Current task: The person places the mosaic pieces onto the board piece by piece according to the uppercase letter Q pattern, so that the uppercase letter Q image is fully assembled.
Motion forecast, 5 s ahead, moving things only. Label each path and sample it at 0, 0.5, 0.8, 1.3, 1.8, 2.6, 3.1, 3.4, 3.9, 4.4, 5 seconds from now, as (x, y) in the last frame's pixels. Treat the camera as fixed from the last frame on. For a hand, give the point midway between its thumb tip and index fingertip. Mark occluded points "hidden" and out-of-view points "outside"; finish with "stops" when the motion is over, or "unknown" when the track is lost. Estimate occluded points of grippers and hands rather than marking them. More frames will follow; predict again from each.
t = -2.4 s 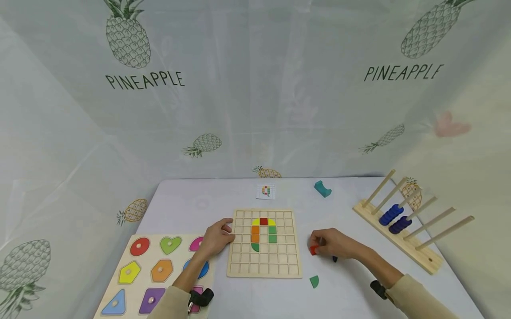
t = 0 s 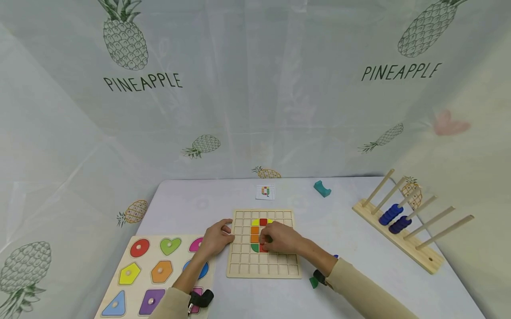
right hand: (263, 250) (263, 249) (264, 248) (262, 249) (263, 252) (296, 253) (314, 275) (315, 284) stops

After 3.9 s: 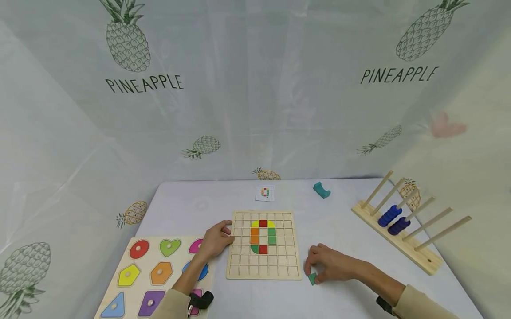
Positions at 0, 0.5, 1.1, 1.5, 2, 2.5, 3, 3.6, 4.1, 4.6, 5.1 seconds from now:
green quarter-circle mosaic piece: (312, 278) (313, 277) (312, 279) (305, 280) (288, 270) (277, 253) (272, 249) stops
right hand: (315, 285) (316, 285) (314, 286) (308, 286) (289, 273) (278, 256) (273, 250) (272, 253) (274, 254) (292, 245) (328, 255)

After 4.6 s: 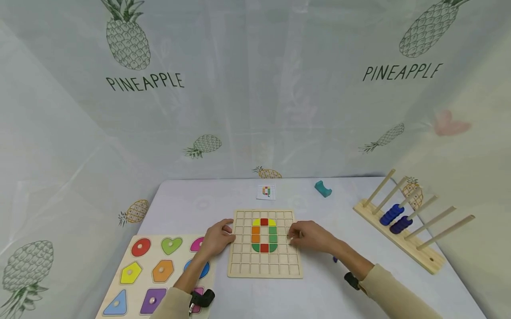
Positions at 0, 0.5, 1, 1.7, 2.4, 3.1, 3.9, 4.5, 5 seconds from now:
blue half-circle mosaic piece: (335, 259) (335, 259) (330, 254) (326, 253) (312, 253) (287, 254) (275, 258) stops
right hand: (293, 244) (329, 254) (332, 256) (329, 258) (320, 258) (292, 260) (277, 267) (274, 266) (271, 262)

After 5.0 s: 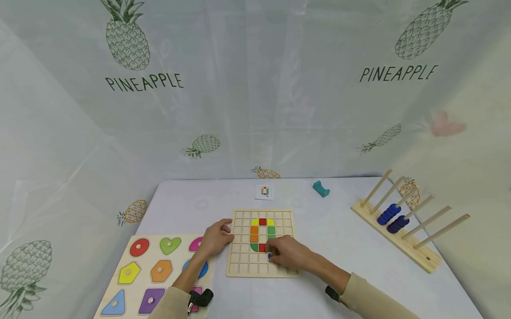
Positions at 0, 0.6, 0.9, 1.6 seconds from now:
right hand: (269, 262) (268, 260) (268, 260) (289, 234)

